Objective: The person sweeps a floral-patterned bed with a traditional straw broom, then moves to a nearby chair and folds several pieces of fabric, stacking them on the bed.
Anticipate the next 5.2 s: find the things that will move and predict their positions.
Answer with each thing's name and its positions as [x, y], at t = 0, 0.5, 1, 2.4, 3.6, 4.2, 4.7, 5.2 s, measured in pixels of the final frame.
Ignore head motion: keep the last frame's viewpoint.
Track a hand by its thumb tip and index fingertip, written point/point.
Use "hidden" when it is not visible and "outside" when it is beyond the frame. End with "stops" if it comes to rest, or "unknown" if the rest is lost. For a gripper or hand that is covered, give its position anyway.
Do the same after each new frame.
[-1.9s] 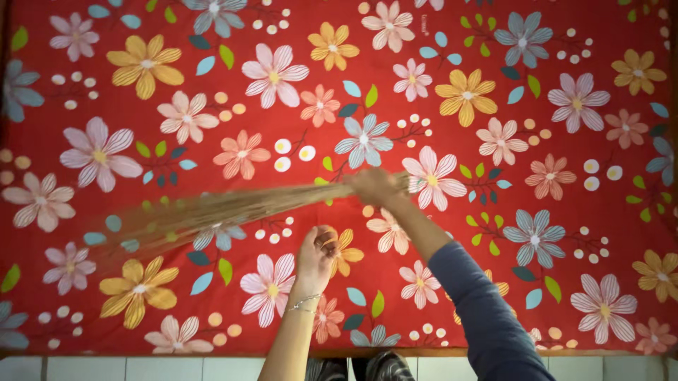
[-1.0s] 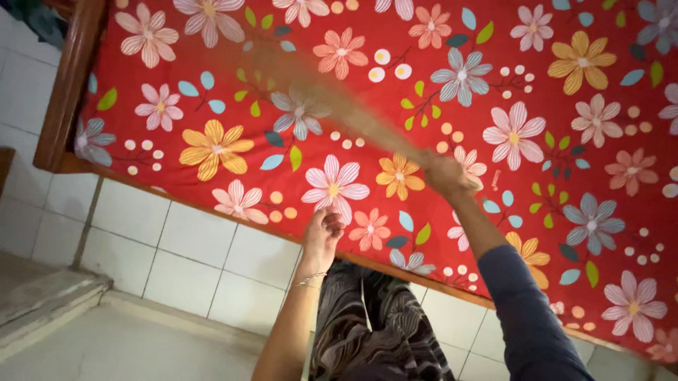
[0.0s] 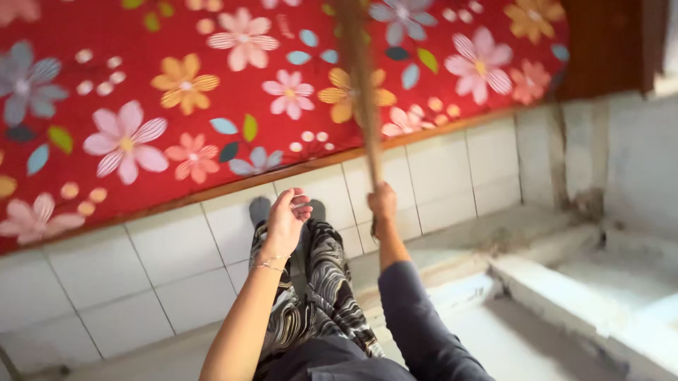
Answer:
straw broom: [362, 90] [380, 116] [473, 208] [466, 114] [472, 137] [321, 130] outside outside
left hand: [290, 193]/[299, 194] [318, 195]/[325, 201] [316, 192]/[325, 199] [339, 86]/[346, 95] [249, 238]/[257, 209] outside/[48, 273] outside outside
right hand: [375, 191]/[379, 186] [350, 223]/[358, 219] [388, 241]/[387, 243] [363, 122]/[364, 125] [257, 201]/[272, 203] [191, 201]/[198, 202] outside outside

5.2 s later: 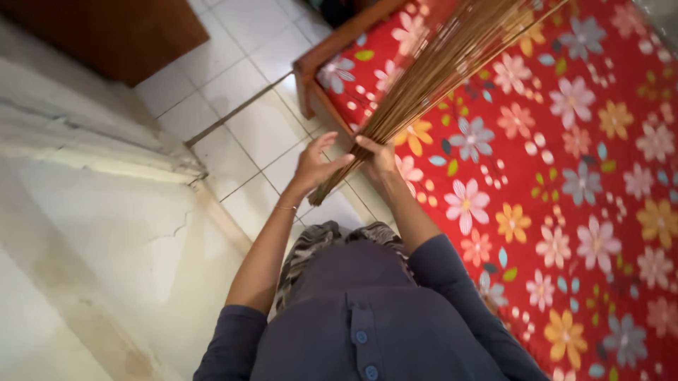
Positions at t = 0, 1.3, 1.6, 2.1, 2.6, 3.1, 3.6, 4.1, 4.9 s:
straw broom: [424, 85] [204, 132] [191, 158] [153, 171] [130, 172] [137, 174] [137, 174] [137, 174] hidden
left hand: [350, 158]/[333, 133] [214, 138]/[207, 138] [189, 152]/[187, 152] [141, 161]/[132, 162] [108, 154]/[91, 165] [104, 114]/[57, 125] [154, 9]/outside outside outside
right hand: [357, 137]/[364, 124] [177, 141]/[177, 137] [153, 152]/[156, 152] [105, 155]/[105, 158] [94, 153]/[68, 153] [106, 107]/[90, 105] [192, 4]/[187, 1] outside outside

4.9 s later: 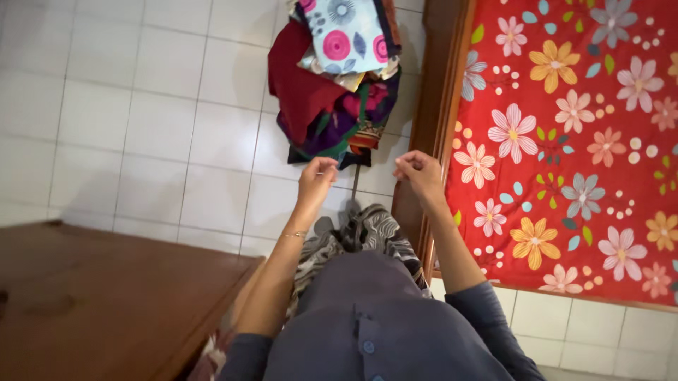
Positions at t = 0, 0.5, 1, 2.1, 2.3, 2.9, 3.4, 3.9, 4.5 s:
left hand: [333, 166]/[335, 163] [341, 86]/[343, 84] [245, 20]/[251, 20] outside outside outside outside outside outside
right hand: [398, 159]/[397, 161] [402, 72]/[396, 71] [339, 10]/[339, 5] outside outside outside outside outside outside

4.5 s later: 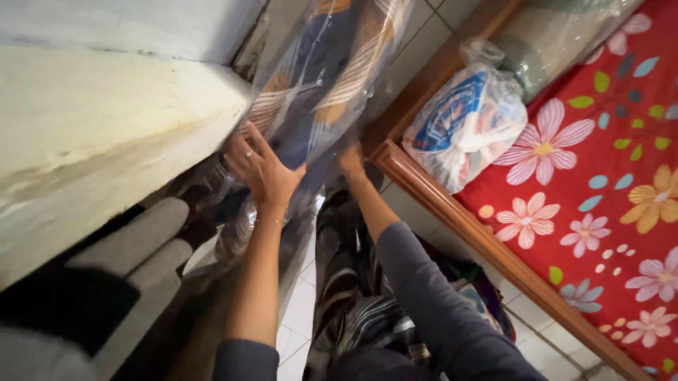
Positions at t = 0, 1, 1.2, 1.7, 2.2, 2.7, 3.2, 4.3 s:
blue and orange folded mattress in clear plastic: [312, 95] [320, 121] [319, 124] [419, 120] hidden outside outside [641, 109]
left hand: [306, 163]/[246, 122] [310, 154]/[285, 131] [335, 144]/[288, 127] [456, 156]/[443, 110] unknown
right hand: [337, 144]/[339, 131] [340, 152]/[339, 149] [354, 150]/[340, 139] [496, 128]/[530, 54] unknown

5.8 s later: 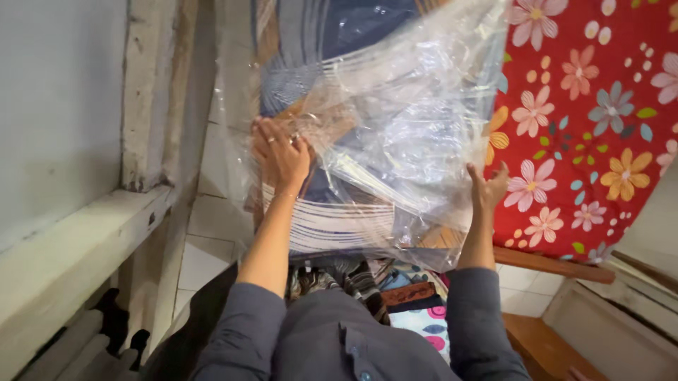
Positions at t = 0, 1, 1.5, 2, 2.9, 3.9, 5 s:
blue and orange folded mattress in clear plastic: [371, 116] [362, 115] [334, 121] [329, 122] [308, 136] [207, 55] [225, 27]
left hand: [298, 138]/[266, 118] [354, 176]/[335, 149] [388, 199]/[350, 164] [382, 202]/[349, 167] [381, 242]/[329, 200] [218, 169]/[167, 138] [203, 83]/[198, 78]
right hand: [467, 163]/[503, 159] [453, 175]/[447, 165] [438, 166]/[408, 168] [415, 158]/[404, 152] [375, 129]/[379, 137] [200, 92]/[217, 82] [268, 38]/[268, 16]

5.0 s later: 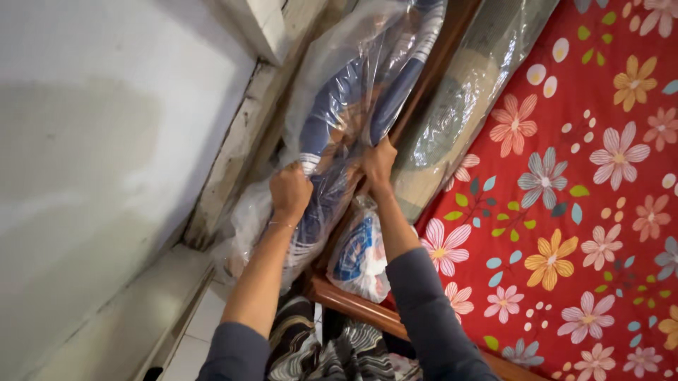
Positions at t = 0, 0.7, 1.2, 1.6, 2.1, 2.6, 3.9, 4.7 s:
blue and orange folded mattress in clear plastic: [339, 127] [376, 33] [371, 23] [365, 54] [366, 60] [345, 57] [343, 129] outside
left hand: [304, 173]/[301, 169] [333, 63]/[331, 56] [330, 92]/[281, 62] [317, 130]/[276, 103] [320, 131]/[314, 102] [274, 117]/[240, 93] [331, 211]/[288, 181] outside
right hand: [375, 143]/[379, 123] [411, 32]/[429, 22] [379, 62]/[415, 55] [327, 102]/[387, 87] [378, 111]/[393, 81] [307, 104]/[340, 87] [338, 174]/[345, 153] outside

